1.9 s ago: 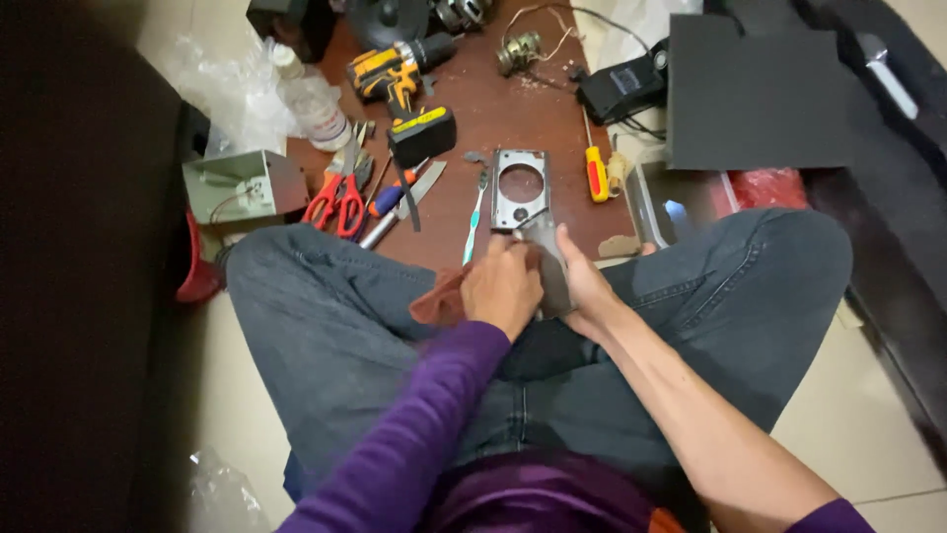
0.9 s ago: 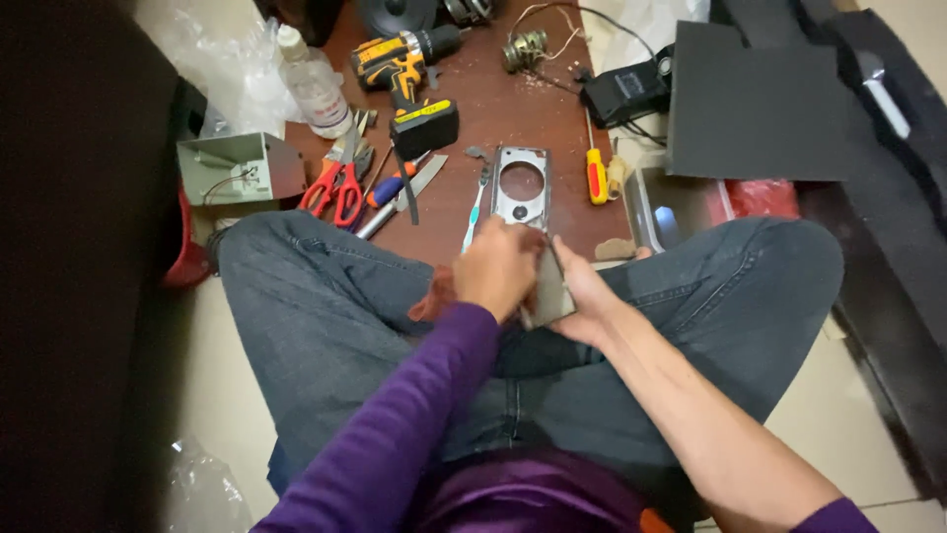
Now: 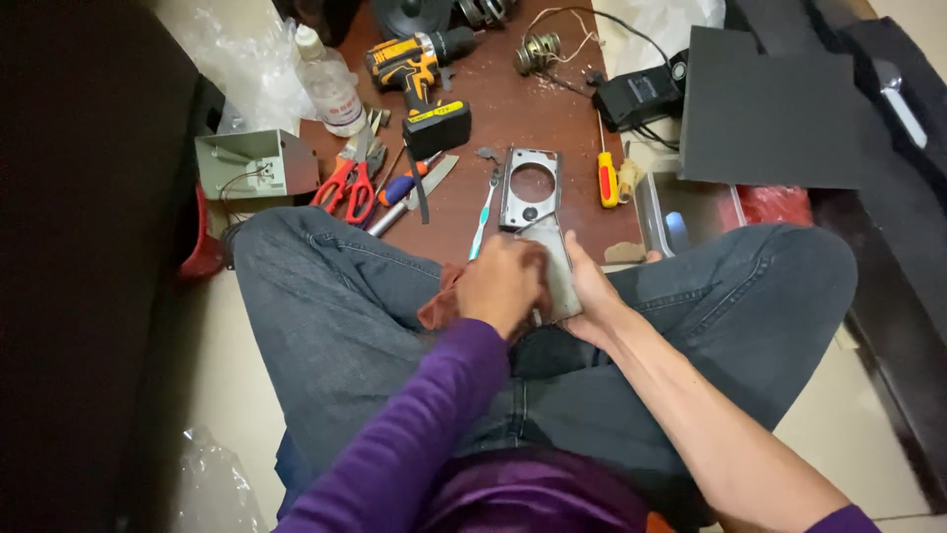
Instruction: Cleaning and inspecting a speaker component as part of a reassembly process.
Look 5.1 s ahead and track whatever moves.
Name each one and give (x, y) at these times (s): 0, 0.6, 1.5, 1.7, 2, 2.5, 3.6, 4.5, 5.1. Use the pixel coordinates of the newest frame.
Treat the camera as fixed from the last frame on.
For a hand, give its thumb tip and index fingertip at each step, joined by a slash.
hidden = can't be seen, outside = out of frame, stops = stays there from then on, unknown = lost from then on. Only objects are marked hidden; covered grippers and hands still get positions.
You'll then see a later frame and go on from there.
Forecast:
gray metal mesh speaker grille: (553, 271) (550, 245) (551, 246) (548, 267) (549, 261) (543, 264) (549, 271) (541, 287) (546, 251)
reddish-brown cloth: (444, 301) (454, 298) (456, 298) (446, 302) (448, 301) (445, 305) (446, 308) (505, 312) (455, 298)
left hand: (539, 263)/(533, 260) (557, 282)/(554, 268) (564, 290)/(565, 277) (536, 271)/(531, 258) (543, 276)/(538, 263) (529, 259)/(515, 249) (548, 270)/(534, 267) (517, 257)/(502, 258) (562, 284)/(550, 278)
right hand: (572, 233)/(539, 260) (574, 213)/(541, 233) (586, 213)/(550, 245) (565, 231)/(539, 253) (569, 222)/(540, 242) (568, 226)/(529, 243) (560, 234)/(524, 254) (551, 241)/(523, 260) (577, 219)/(539, 239)

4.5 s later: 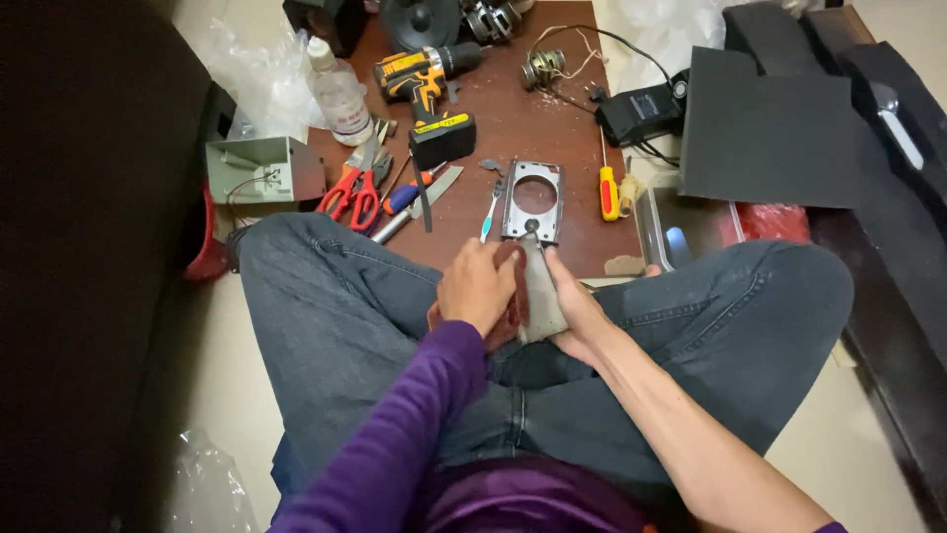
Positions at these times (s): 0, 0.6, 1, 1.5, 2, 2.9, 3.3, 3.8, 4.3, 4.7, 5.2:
gray metal mesh speaker grille: (539, 290) (545, 254) (545, 281) (539, 245) (543, 280) (574, 251) (571, 258) (562, 262) (568, 242) (588, 239) (549, 253)
reddish-brown cloth: (503, 314) (453, 300) (442, 304) (450, 298) (444, 299) (505, 265) (488, 323) (499, 303) (505, 325) (506, 331) (428, 236)
left hand: (515, 259)/(500, 261) (560, 287)/(548, 281) (527, 265)/(522, 259) (551, 276)/(544, 274) (523, 260)/(514, 253) (507, 247)/(493, 235) (547, 282)/(524, 269) (505, 256)/(485, 251) (522, 292)/(502, 301) (505, 277)/(520, 282) (348, 159)/(291, 115)
right hand: (549, 245)/(521, 263) (575, 223)/(538, 243) (563, 240)/(525, 257) (571, 233)/(537, 261) (558, 234)/(528, 250) (603, 217)/(586, 240) (588, 211)/(597, 230) (579, 212)/(563, 234) (601, 214)/(580, 218) (625, 218)/(600, 226) (579, 233)/(585, 241)

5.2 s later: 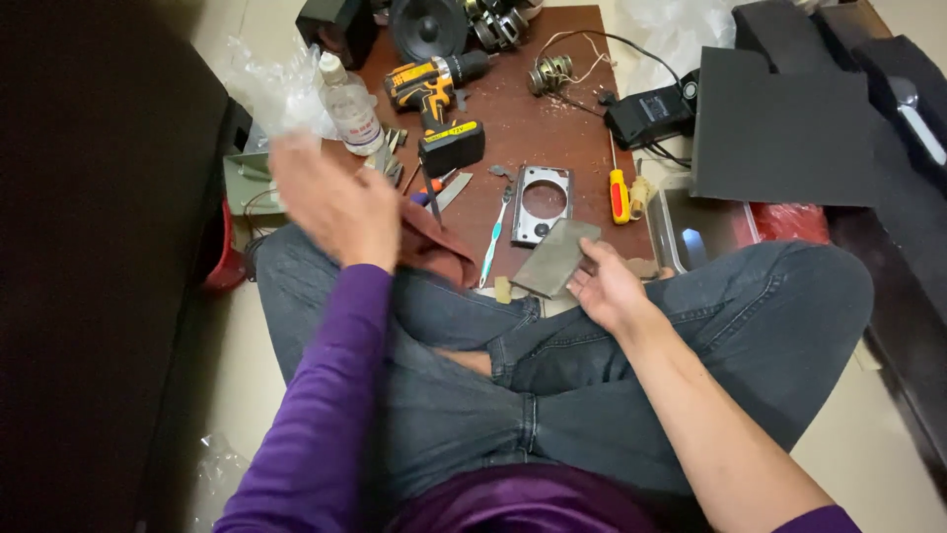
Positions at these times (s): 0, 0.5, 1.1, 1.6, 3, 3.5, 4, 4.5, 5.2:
gray metal mesh speaker grille: (555, 258) (516, 271) (513, 275) (513, 273) (547, 263) (545, 265) (538, 272) stops
reddish-brown cloth: (434, 244) (393, 229) stops
left hand: (354, 172)/(297, 132) (544, 278)/(500, 263) (498, 260)/(500, 259) (498, 258)/(499, 257) (523, 283)/(527, 274) (528, 294)/(539, 287) (526, 295)/(534, 292) stops
right hand: (584, 237)/(591, 244) (542, 245)/(537, 253) (556, 244)/(548, 253) (544, 248)/(537, 251) (567, 233)/(545, 245) (560, 246)/(535, 263) (537, 244)/(543, 269) (543, 249)/(540, 272) (537, 242)/(541, 269)

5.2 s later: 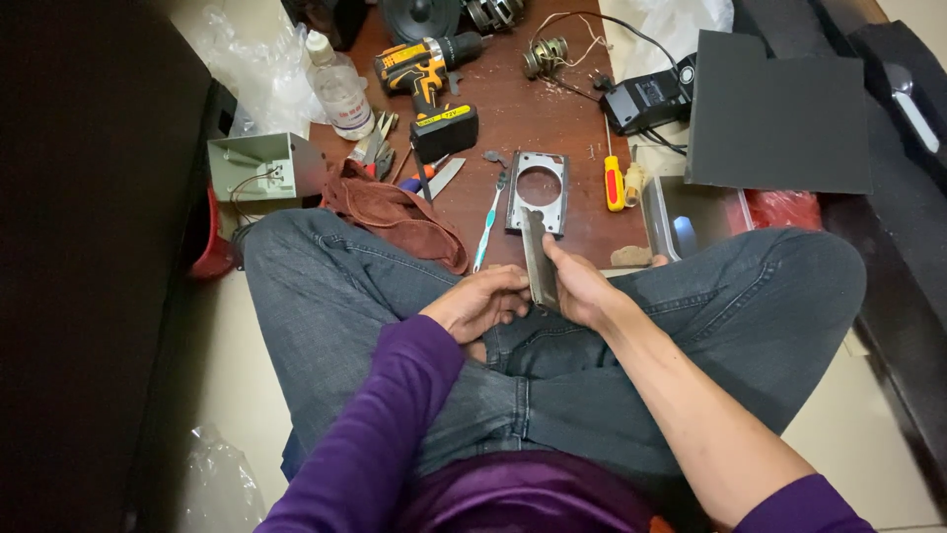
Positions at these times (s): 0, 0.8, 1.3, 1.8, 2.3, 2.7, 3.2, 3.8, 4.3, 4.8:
gray metal mesh speaker grille: (539, 259) (527, 276) (526, 276) (528, 268) (522, 248) (519, 242) (524, 245) (505, 220) stops
left hand: (525, 279)/(529, 279) (494, 251)/(500, 253) (494, 250)/(496, 255) (497, 244)/(499, 245) (536, 264)/(495, 249) (538, 272)/(496, 250) (538, 278)/(504, 259) (533, 238)/(490, 235) (524, 242)/(476, 234) (537, 264)/(490, 249)
right hand: (538, 227)/(541, 255) (523, 245)/(527, 261) (519, 239)/(531, 247) (536, 233)/(528, 244) (542, 229)/(547, 240) (561, 217)/(548, 227) (554, 227)/(551, 233) (542, 234)/(531, 237) (526, 243)/(522, 249) (531, 250)/(524, 257)

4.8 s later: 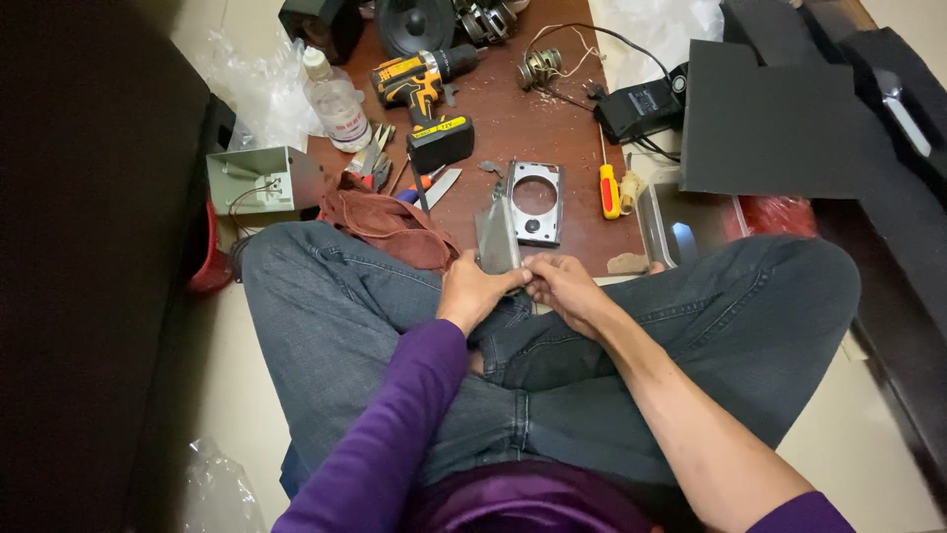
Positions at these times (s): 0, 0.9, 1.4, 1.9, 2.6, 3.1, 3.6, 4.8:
gray metal mesh speaker grille: (499, 237) (505, 233) (497, 226) (475, 234) (505, 217) (496, 220) (468, 205) (498, 242)
speaker faceplate with round hole: (534, 203) (534, 203) (534, 203) (534, 203) (543, 224) (540, 226) (555, 230) (555, 193)
left hand: (533, 277)/(487, 262) (542, 271)/(492, 251) (525, 254)/(484, 248) (445, 235)/(485, 234) (496, 234)/(512, 229) (504, 241)/(502, 228) (428, 206)/(477, 206) (466, 233)/(503, 247)
right hand: (527, 262)/(521, 270) (529, 257)/(529, 264) (550, 233)/(542, 248) (562, 234)/(567, 243) (558, 244)/(550, 239) (554, 248)/(547, 243) (562, 241)/(561, 242) (542, 253)/(534, 212)

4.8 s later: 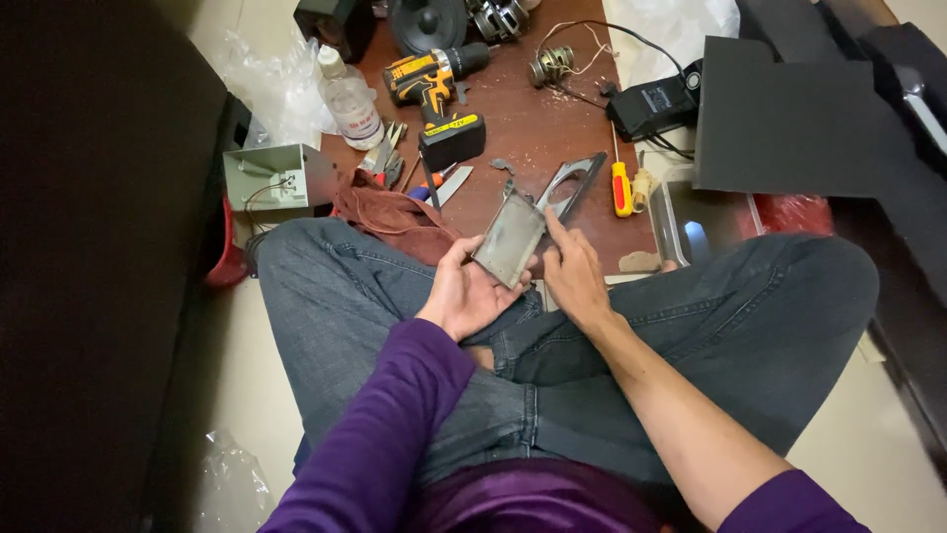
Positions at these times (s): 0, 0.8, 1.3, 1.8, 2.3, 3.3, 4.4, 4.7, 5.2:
gray metal mesh speaker grille: (511, 240) (527, 253) (527, 254) (528, 265) (514, 244) (489, 230) stops
left hand: (478, 230)/(515, 244) (503, 244)/(533, 263) (501, 242)/(534, 262) (503, 245)/(537, 272) (492, 235)/(520, 250) (489, 236)/(499, 238) (492, 237)/(487, 230) (456, 228)/(485, 230) (496, 236)/(484, 226)
right hand: (554, 251)/(547, 210) (559, 229)/(566, 225) (564, 227)/(566, 227) (552, 225)/(551, 216) (529, 240)/(534, 238) (516, 271)/(517, 262) (526, 255)/(520, 251) (548, 246)/(531, 226) (524, 257)/(523, 258)

